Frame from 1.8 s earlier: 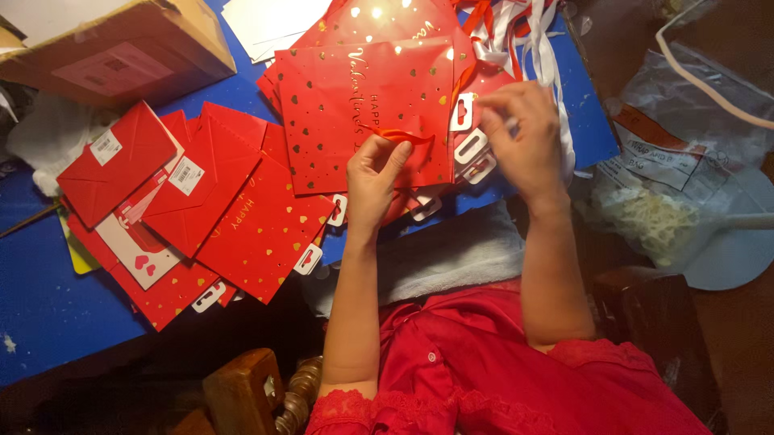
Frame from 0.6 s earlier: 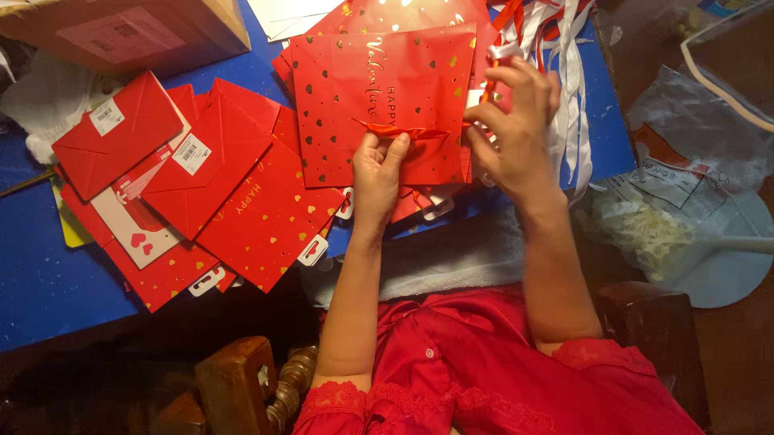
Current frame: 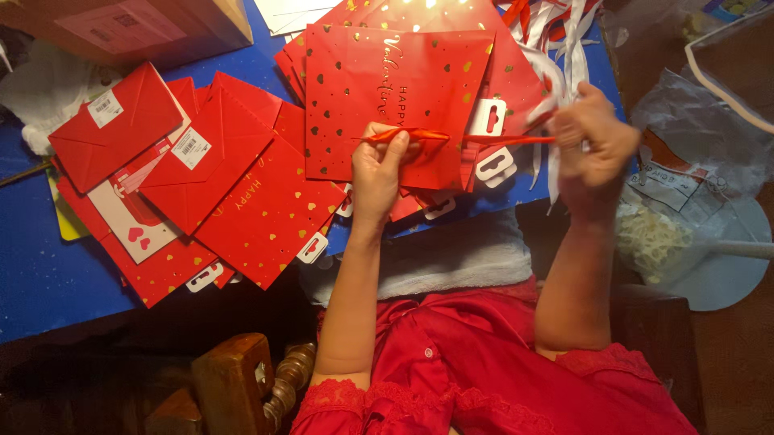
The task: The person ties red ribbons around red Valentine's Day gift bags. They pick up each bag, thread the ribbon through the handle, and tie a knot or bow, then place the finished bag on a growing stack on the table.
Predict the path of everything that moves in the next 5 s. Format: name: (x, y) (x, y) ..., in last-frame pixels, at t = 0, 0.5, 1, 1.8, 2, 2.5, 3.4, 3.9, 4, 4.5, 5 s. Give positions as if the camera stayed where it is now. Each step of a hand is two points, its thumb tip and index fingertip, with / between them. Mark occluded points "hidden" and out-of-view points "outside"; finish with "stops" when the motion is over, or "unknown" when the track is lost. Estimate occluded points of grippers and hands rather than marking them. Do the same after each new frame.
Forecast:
red satin ribbon: (453, 138) (431, 138) (424, 130) (418, 122) (414, 119) (415, 122) (409, 94) (408, 128) (402, 129) (400, 123) (411, 109)
left hand: (402, 133)/(404, 136) (399, 134)/(399, 135) (415, 133)/(424, 122) (448, 134)/(434, 142) (438, 126)/(438, 132) (450, 134)/(438, 140) (443, 135)/(439, 138) (387, 124)/(380, 129) (369, 112)/(357, 118) (338, 130)/(334, 112) (354, 128)/(341, 103)
right hand: (556, 118)/(553, 132) (501, 133)/(502, 124) (470, 145)/(475, 140) (466, 141)/(475, 134) (462, 140)/(472, 139) (465, 138)/(473, 131) (465, 147)/(463, 133) (467, 148)/(465, 140) (468, 147)/(468, 141) (471, 149)/(474, 144) (473, 152)/(474, 148)

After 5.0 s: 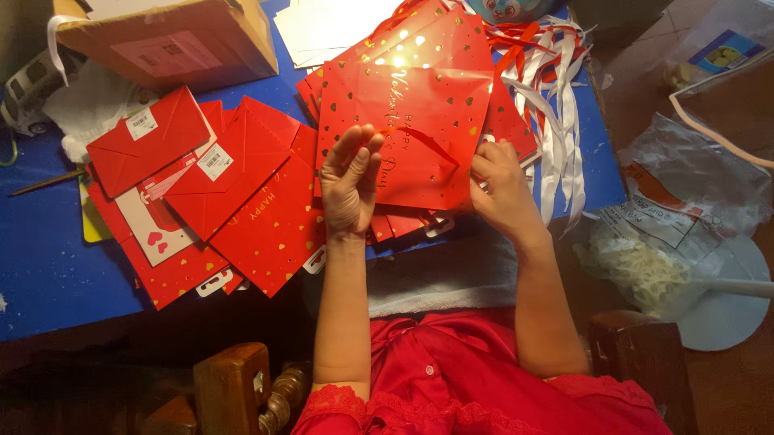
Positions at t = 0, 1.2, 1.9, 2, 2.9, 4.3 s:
red satin ribbon: (417, 137) (398, 178) (378, 171) (402, 179) (421, 159) (456, 204)
left hand: (364, 151)/(354, 128) (325, 165)/(325, 170) (270, 178)/(280, 176) (304, 175)/(315, 169) (405, 145)/(405, 142) (445, 268)/(437, 262)
right hand: (473, 178)/(475, 175) (471, 166)/(471, 163) (472, 168)/(473, 164) (475, 169)/(472, 160) (464, 162)/(465, 161) (467, 156)/(486, 113)

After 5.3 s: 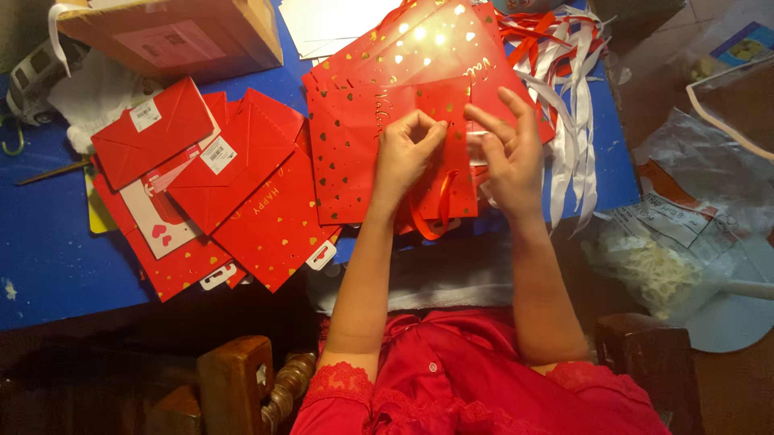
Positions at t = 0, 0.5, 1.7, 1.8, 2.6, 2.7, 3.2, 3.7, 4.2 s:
red satin ribbon: (429, 217) (433, 210) (426, 214) (425, 213) (422, 207) (423, 207) (424, 204) (434, 172) (438, 164)
left hand: (444, 124)/(440, 139) (447, 133)/(441, 147) (441, 127)/(436, 133) (439, 127)/(434, 133) (444, 129)/(435, 131) (450, 126)/(442, 128) (453, 119)/(451, 122) (430, 111)/(434, 106) (440, 119)/(440, 114)
right hand: (484, 136)/(503, 92) (472, 131)/(473, 106) (472, 127)/(464, 114) (472, 127)/(466, 113) (470, 140)/(463, 117) (470, 139)/(464, 122) (464, 127)/(463, 123) (507, 107)/(503, 109) (500, 116)/(491, 113)

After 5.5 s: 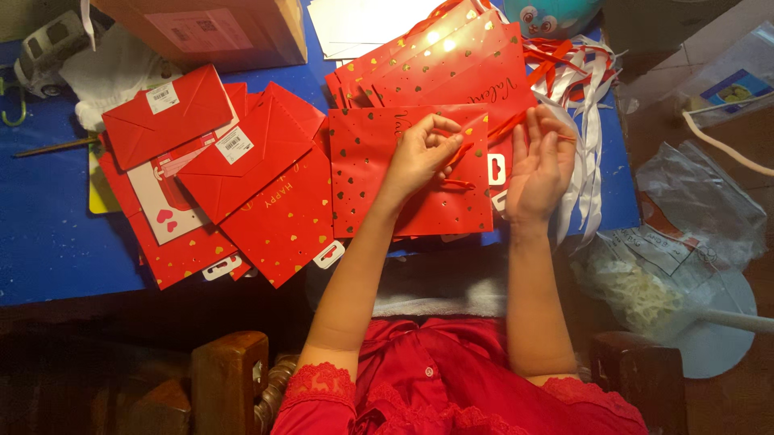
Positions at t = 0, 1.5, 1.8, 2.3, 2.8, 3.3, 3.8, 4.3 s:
red Valentine's gift bag with gold hearts: (411, 170) (410, 169) (410, 168) (412, 163) (418, 178) (408, 185) (415, 155) (508, 110)
red satin ribbon: (474, 143) (460, 147) (476, 145) (460, 175) (445, 202) (401, 189) hidden hidden
left hand: (460, 137)/(458, 133) (467, 162)/(458, 123) (465, 162)/(457, 126) (459, 179)/(467, 142) (431, 202)/(436, 160) (393, 203)/(380, 171) (447, 220)/(441, 200) (476, 213)/(476, 185)
right hand: (554, 133)/(548, 124) (473, 155)/(479, 137) (497, 135)/(497, 135) (462, 182)/(464, 172) (453, 213)/(463, 189) (441, 253)/(476, 176) (480, 210)/(491, 178) (536, 166)/(574, 134)

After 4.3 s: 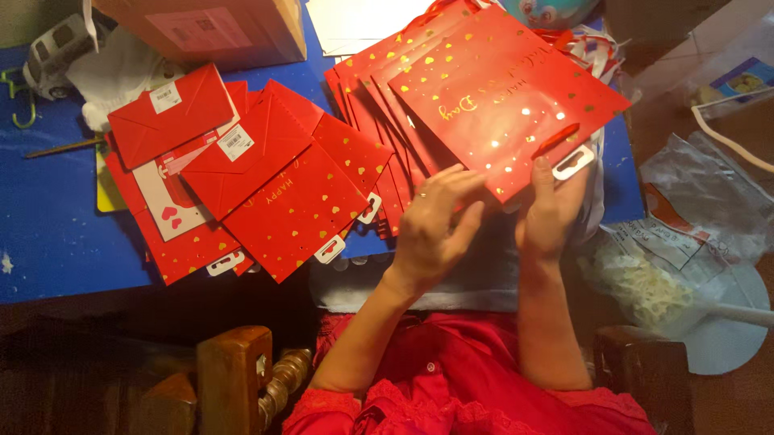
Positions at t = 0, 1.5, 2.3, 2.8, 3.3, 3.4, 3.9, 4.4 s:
red Valentine's gift bag with gold hearts: (508, 103) (516, 83) stops
red Valentine's gift bag with barcode label: (272, 181) (261, 183) (378, 131) (445, 126) (440, 130) stops
red satin ribbon: hidden hidden hidden (554, 42) (550, 42) (558, 39) (522, 98) (515, 111)
left hand: (476, 207)/(476, 179) (315, 242)/(309, 224) (386, 190)/(382, 175) (486, 152)/(483, 125) (471, 151)/(474, 131) (471, 151)/(473, 131) (476, 154)/(479, 143) (473, 158)/(475, 150)
right hand: (537, 160)/(576, 126) (363, 213)/(359, 164) (419, 237)/(401, 173) (578, 92)/(581, 77) (566, 50)/(568, 45) (570, 68)/(579, 53) (505, 155)/(504, 146) (491, 162)/(495, 158)

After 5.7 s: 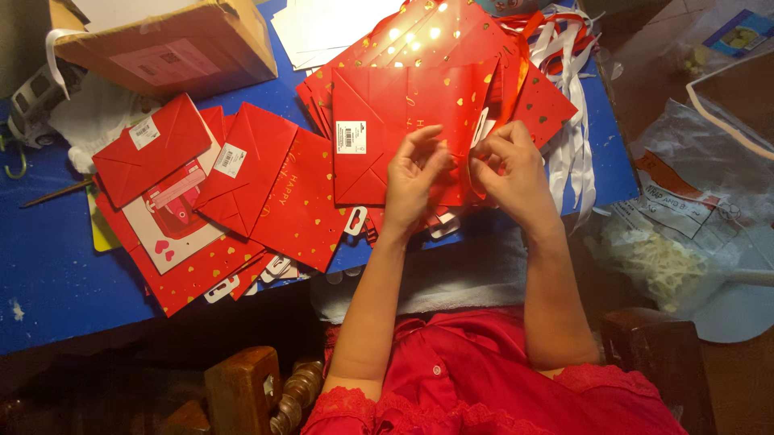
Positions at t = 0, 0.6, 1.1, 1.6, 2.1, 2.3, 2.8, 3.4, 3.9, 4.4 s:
red satin ribbon: (514, 97) (518, 98) (466, 143) (465, 149) (532, 95) (530, 100) (538, 93) (513, 127) (513, 112) (481, 142)
left hand: (445, 153)/(443, 133) (455, 153)/(458, 151) (420, 138)/(427, 139) (416, 139)/(424, 131) (471, 163)/(471, 148) (474, 173)/(480, 153) (479, 159)/(475, 154) (447, 142)/(447, 141) (474, 158)/(470, 151) (469, 152)/(466, 153)
right hand: (473, 164)/(476, 155) (478, 165)/(472, 143) (480, 165)/(479, 157) (486, 158)/(481, 143) (535, 108)/(528, 101) (537, 113)/(532, 87) (522, 117)/(511, 112) (514, 126)/(510, 124) (488, 150)/(489, 148) (488, 156)/(488, 153)

